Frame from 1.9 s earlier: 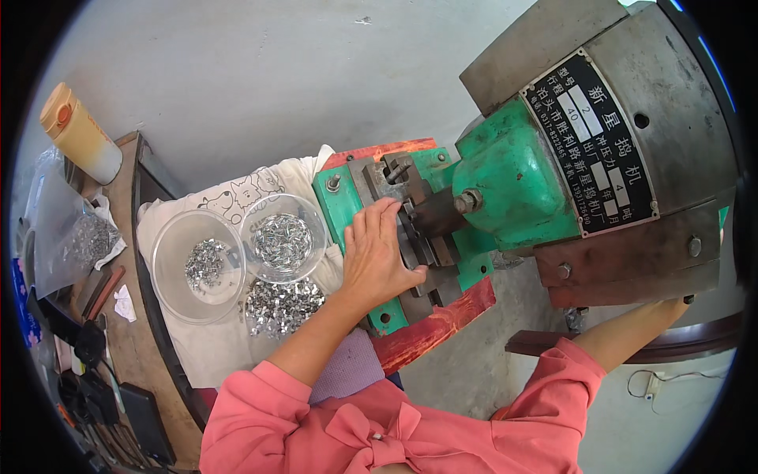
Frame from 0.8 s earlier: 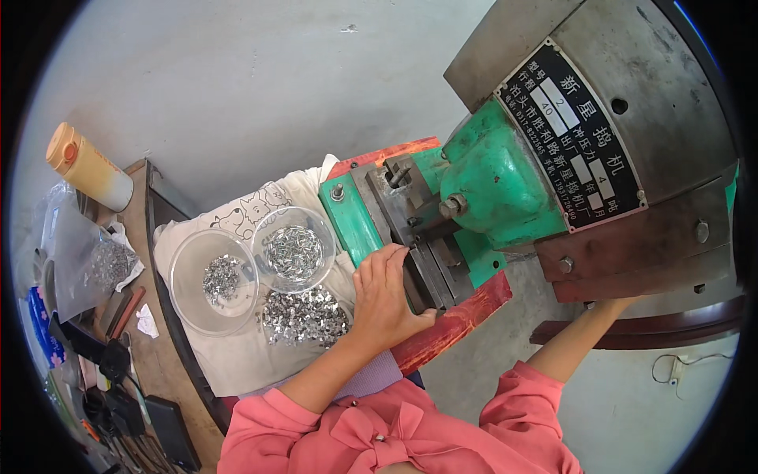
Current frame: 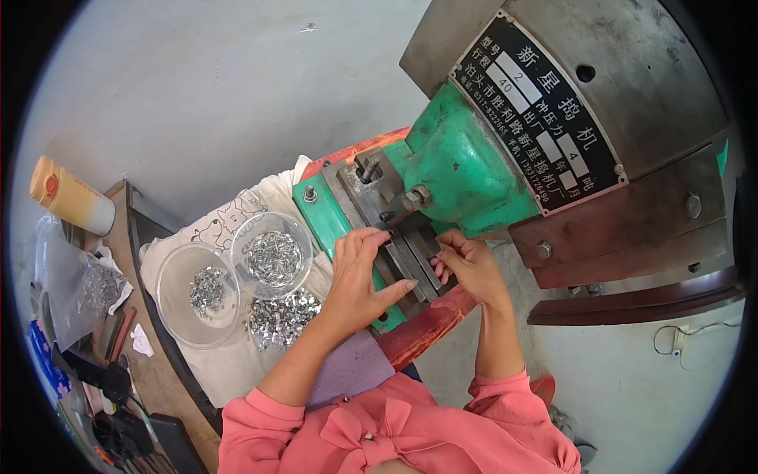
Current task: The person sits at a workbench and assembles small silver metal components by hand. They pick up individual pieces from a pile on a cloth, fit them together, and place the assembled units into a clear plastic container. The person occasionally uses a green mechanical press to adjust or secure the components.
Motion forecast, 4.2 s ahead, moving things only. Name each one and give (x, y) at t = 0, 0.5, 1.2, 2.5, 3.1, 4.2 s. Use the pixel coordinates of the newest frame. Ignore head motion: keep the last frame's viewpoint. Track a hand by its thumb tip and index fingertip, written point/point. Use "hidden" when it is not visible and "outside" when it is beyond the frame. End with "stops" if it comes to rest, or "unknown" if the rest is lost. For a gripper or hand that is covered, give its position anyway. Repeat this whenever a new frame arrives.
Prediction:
slotted dark metal die bar: (396, 268) (395, 267) (408, 277) (181, 281) (324, 377) (302, 382)
plain dark metal bar: (397, 264) (395, 264) (387, 286) (175, 314) (366, 352) (309, 366)
left hand: (408, 287)/(386, 236) (405, 277)/(387, 236) (404, 284)/(390, 255) (190, 295)/(179, 271) (317, 378)/(320, 377) (282, 355)/(275, 348)
right hand: (436, 243)/(429, 248) (436, 248)/(431, 245) (430, 304)/(445, 302) (242, 288)/(240, 271) (405, 331)/(406, 330) (295, 350)/(289, 345)

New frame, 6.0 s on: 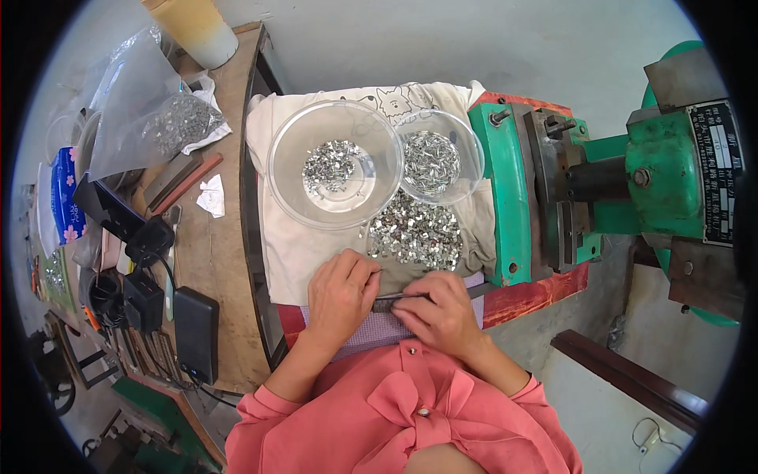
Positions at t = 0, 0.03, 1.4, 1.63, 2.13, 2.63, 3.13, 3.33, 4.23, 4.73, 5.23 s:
left hand: (372, 277)/(372, 271) (371, 278)/(371, 271) (370, 306)/(367, 299) (372, 314)/(371, 305) (371, 313)/(370, 304) (376, 316)/(377, 299) (375, 325)/(375, 311) (381, 323)/(380, 315) (374, 311)/(373, 298) (358, 267)/(357, 252) (362, 262)/(359, 255)
right hand: (401, 310)/(403, 302) (402, 305)/(404, 296) (405, 331)/(407, 325) (404, 329)/(405, 324) (395, 314)/(395, 306) (399, 312)/(399, 305) (405, 300)/(407, 294) (403, 300)/(404, 296) (401, 285)/(399, 275) (378, 261)/(381, 256) (398, 276)/(399, 272)

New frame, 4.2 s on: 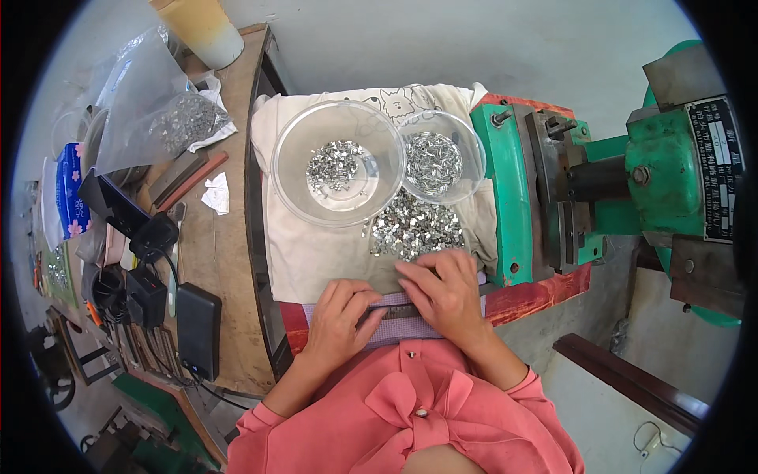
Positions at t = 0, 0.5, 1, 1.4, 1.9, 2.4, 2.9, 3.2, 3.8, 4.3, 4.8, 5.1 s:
left hand: (377, 310)/(376, 297) (361, 266)/(361, 252) (365, 261)/(362, 254) (364, 272)/(365, 265) (366, 271)/(363, 265) (390, 325)/(388, 321) (396, 319)/(394, 309) (391, 320)/(390, 310) (391, 317)/(390, 312) (392, 317)/(391, 312) (395, 322)/(391, 309) (398, 324)/(394, 309)
right hand: (403, 285)/(401, 274) (381, 260)/(384, 256) (401, 275)/(402, 271) (410, 318)/(414, 314) (409, 272)/(410, 265) (402, 271)/(403, 265) (402, 270)/(404, 263) (403, 274)/(404, 268) (409, 280)/(413, 273) (413, 310)/(414, 302) (404, 265)/(407, 259) (405, 264)/(408, 259)

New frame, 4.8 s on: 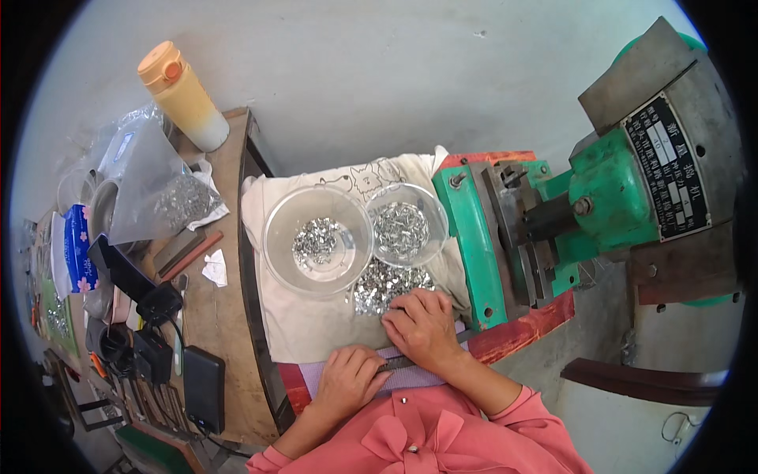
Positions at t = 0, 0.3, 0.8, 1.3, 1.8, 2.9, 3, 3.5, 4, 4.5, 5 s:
right hand: (388, 323)/(389, 317) (388, 322)/(390, 317) (388, 328)/(389, 323) (405, 370)/(405, 364) (394, 320)/(393, 313) (418, 328)/(416, 319) (418, 329)/(416, 320) (402, 326)/(400, 319) (404, 332)/(402, 327) (405, 338)/(406, 331) (415, 362)/(415, 353)

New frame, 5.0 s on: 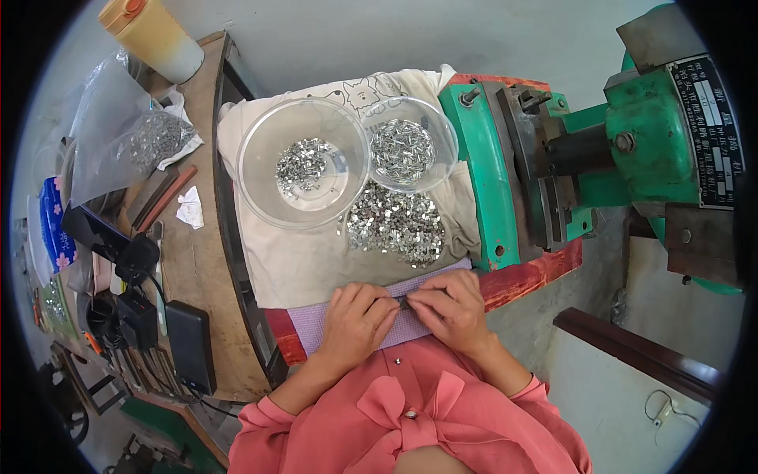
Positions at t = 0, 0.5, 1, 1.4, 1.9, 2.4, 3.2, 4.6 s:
left hand: (394, 312)/(392, 306) (396, 316)/(390, 305) (404, 310)/(401, 305) (402, 313)/(399, 297) (400, 319)/(400, 305) (403, 317)/(401, 310) (403, 314)/(403, 303) (383, 297)/(384, 294)
right hand: (415, 304)/(416, 294) (406, 269)/(406, 263) (422, 302)/(424, 295) (417, 281)/(415, 271) (408, 272)/(413, 264) (420, 311)/(421, 303) (415, 275)/(417, 268) (426, 311)/(424, 304)

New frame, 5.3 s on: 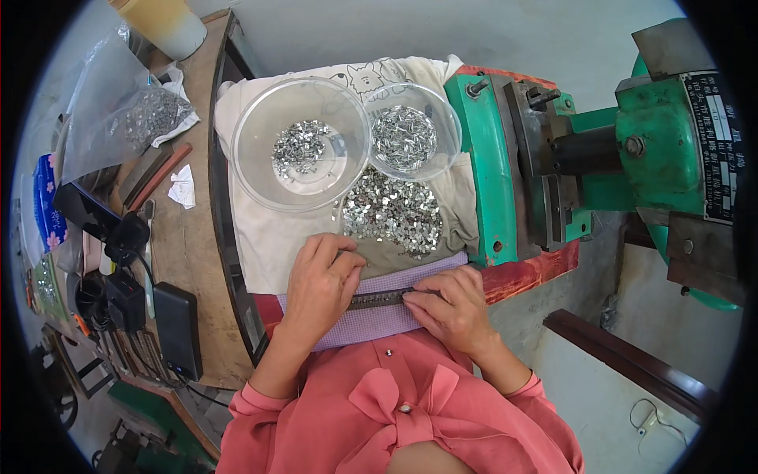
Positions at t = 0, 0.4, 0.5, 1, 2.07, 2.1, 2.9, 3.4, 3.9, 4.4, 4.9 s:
left hand: (354, 269)/(355, 262) (333, 279)/(333, 272) (330, 286)/(330, 280) (346, 312)/(346, 305) (351, 309)/(349, 302) (351, 309)/(349, 302) (356, 309)/(357, 302) (359, 313)/(364, 301) (350, 311)/(349, 291) (352, 309)/(354, 300) (353, 309)/(355, 302)
right hand: (413, 303)/(411, 297) (379, 280)/(377, 273) (374, 273)/(373, 267) (385, 270)/(387, 264) (396, 307)/(396, 298) (396, 306)/(396, 298) (387, 308)/(382, 300) (417, 300)/(417, 294) (391, 303)/(394, 294) (409, 303)/(410, 296) (425, 300)/(426, 294)

